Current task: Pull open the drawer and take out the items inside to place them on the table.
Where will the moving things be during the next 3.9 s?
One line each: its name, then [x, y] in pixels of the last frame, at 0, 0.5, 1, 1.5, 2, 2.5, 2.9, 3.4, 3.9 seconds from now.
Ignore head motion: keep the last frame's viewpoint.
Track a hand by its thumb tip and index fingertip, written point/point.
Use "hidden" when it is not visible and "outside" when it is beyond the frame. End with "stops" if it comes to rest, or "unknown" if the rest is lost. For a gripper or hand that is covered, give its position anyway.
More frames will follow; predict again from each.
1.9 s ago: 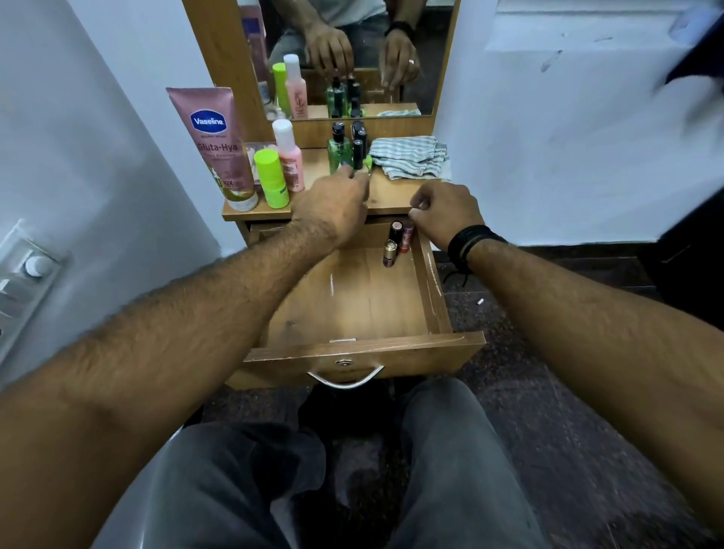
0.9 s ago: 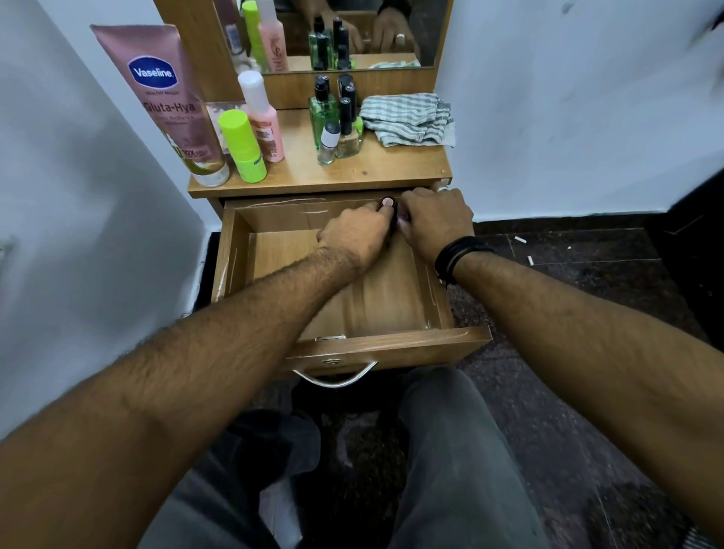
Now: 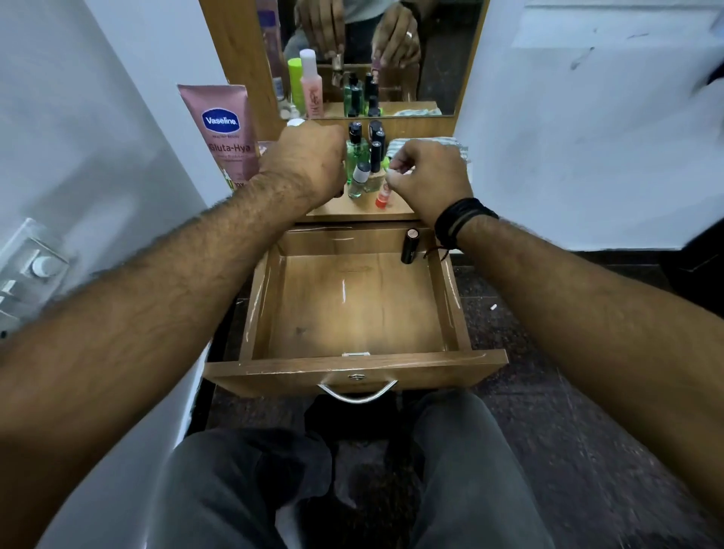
pink and red lip balm tube: [384, 194] [373, 185] [372, 183] [372, 175] stops
black lipstick tube: [409, 246] [409, 246] [409, 246] [409, 246] [409, 246] [406, 248] [398, 253] [338, 203] [324, 184]
left hand: [337, 175]/[337, 152] [332, 171]/[334, 155] [326, 172]/[331, 159] [322, 174]/[326, 158] [376, 205]/[370, 187] [375, 253]/[372, 244] [375, 257]/[368, 242] [353, 210]/[333, 203] [336, 190]/[313, 188]
right hand: [394, 170]/[391, 171] [374, 158]/[375, 159] [372, 158]/[375, 157] [387, 166]/[393, 162] [418, 240]/[418, 232] [402, 248]/[406, 235] [396, 239]/[400, 238] [344, 189]/[347, 185] [351, 211]/[350, 208]

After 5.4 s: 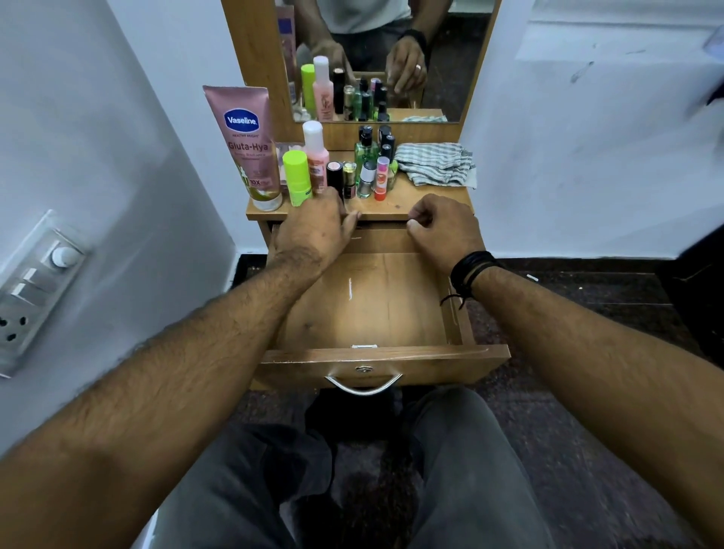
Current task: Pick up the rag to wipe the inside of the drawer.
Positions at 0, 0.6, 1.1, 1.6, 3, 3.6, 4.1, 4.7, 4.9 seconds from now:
green and white checked rag: [436, 163] [428, 155] [446, 197] [356, 303] [301, 270] [373, 267] [277, 276] [393, 347] [331, 351]
left hand: [357, 207]/[337, 207] [432, 198]/[427, 188] [438, 214]/[427, 204] [326, 276]/[315, 279] [279, 291]/[265, 288] [278, 291]/[264, 291] [276, 291]/[263, 290] stops
right hand: [413, 221]/[411, 219] [423, 188]/[423, 157] [461, 212]/[456, 204] [376, 291]/[384, 282] [334, 276]/[333, 264] [401, 265]/[407, 262] [291, 298]/[296, 294] [423, 326]/[422, 332] [366, 336]/[367, 337]

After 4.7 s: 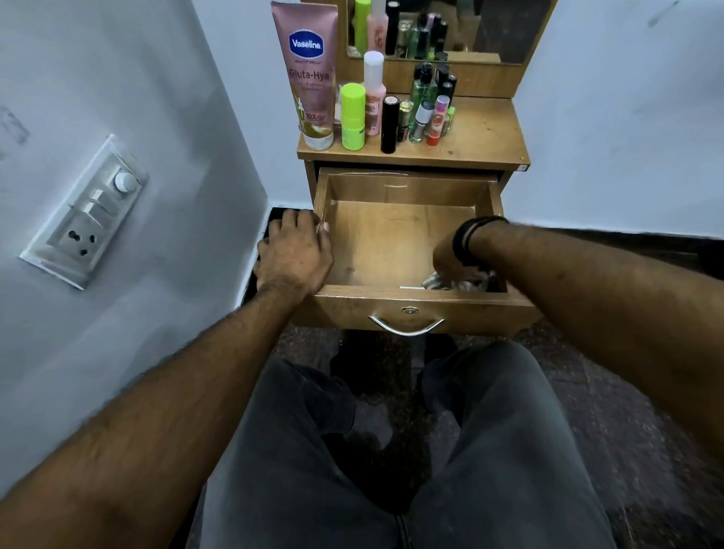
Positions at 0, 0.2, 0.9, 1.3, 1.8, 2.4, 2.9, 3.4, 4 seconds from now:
green and white checked rag: [447, 282] [391, 278] [375, 277] [399, 273] [326, 278] [337, 272] [469, 279] [388, 231] [341, 249]
left hand: [324, 224]/[311, 224] [323, 223]/[311, 224] [322, 217]/[308, 223] [307, 202]/[300, 209] [274, 187]/[276, 198] [300, 203]/[296, 212] [313, 209]/[304, 216] [304, 205]/[299, 216] [311, 210]/[303, 226]
right hand: [467, 274]/[463, 281] [409, 280]/[410, 282] [371, 281]/[352, 283] [397, 268]/[388, 271] [313, 270]/[318, 270] [351, 271]/[347, 277] [460, 270]/[451, 270] [389, 219]/[383, 221] [341, 250]/[335, 235]

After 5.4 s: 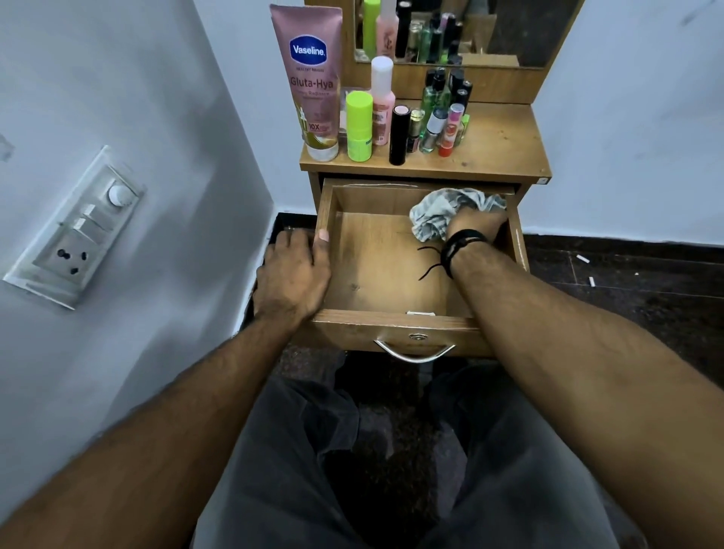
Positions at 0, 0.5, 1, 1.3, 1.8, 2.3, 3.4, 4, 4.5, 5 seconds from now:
green and white checked rag: [443, 211] [386, 214] [358, 218] [437, 212] [336, 218] [329, 286] [288, 306] [430, 304] [423, 308] [595, 320]
left hand: [321, 231]/[310, 243] [322, 232]/[311, 245] [322, 232]/[311, 245] [323, 231]/[311, 243] [314, 229]/[308, 242] [282, 216]/[285, 222] [232, 212]/[247, 217] [250, 237]/[251, 240] [308, 246]/[298, 243] [356, 253]/[329, 248]
right hand: [470, 210]/[491, 207] [407, 199]/[418, 181] [374, 199]/[371, 184] [465, 200]/[475, 187] [340, 207]/[335, 182] [333, 279]/[327, 285] [305, 314]/[274, 298] [411, 337]/[397, 312] [420, 357]/[395, 321] [628, 305]/[601, 271]

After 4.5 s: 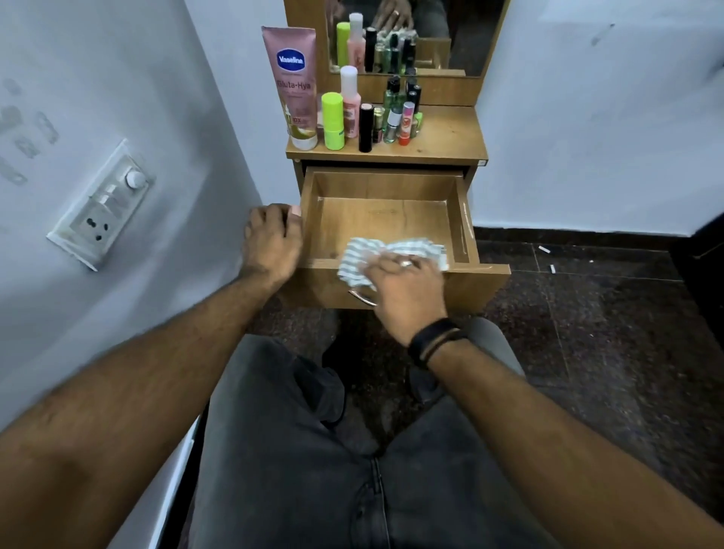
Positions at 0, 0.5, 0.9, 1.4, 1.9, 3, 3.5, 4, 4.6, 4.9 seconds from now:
green and white checked rag: [385, 255] [517, 261] [453, 240] [440, 186] [447, 246] [475, 266] [433, 189] [434, 194] [449, 188] [464, 192]
left hand: [293, 209]/[285, 212] [331, 216]/[311, 219] [333, 221]/[312, 228] [336, 223]/[315, 231] stops
right hand: [383, 293]/[363, 268] [538, 245]/[520, 224] [465, 252]/[455, 245] [453, 193]/[449, 181] [467, 254]/[470, 253] [456, 260]/[457, 257] [452, 190]/[452, 185] [451, 189]/[453, 184] [462, 195]/[457, 180] [436, 217]/[441, 209]

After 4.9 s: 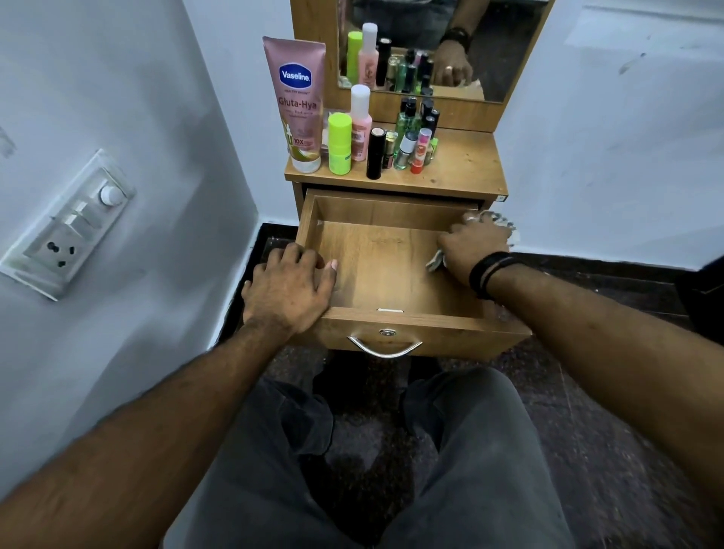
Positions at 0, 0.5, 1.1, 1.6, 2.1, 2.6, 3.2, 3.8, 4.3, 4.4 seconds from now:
green and white checked rag: [481, 230] [422, 300] [345, 298] [364, 298] [380, 273] [321, 219] [347, 268] [394, 252] [404, 258] [409, 246]
left hand: [335, 262]/[313, 269] [334, 260]/[313, 270] [297, 231]/[291, 248] [293, 229]/[288, 245] [299, 231]/[291, 247] [305, 236]/[297, 256] [314, 241]/[301, 258] [315, 240]/[298, 254] [328, 266]/[305, 259] [340, 261]/[324, 252]
right hand: [448, 254]/[453, 245] [417, 296]/[413, 294] [330, 299]/[337, 300] [363, 295]/[363, 296] [375, 253]/[381, 258] [316, 233]/[325, 225] [325, 253]/[318, 250] [408, 258]/[393, 245] [396, 244]/[394, 243] [409, 236]/[404, 231]

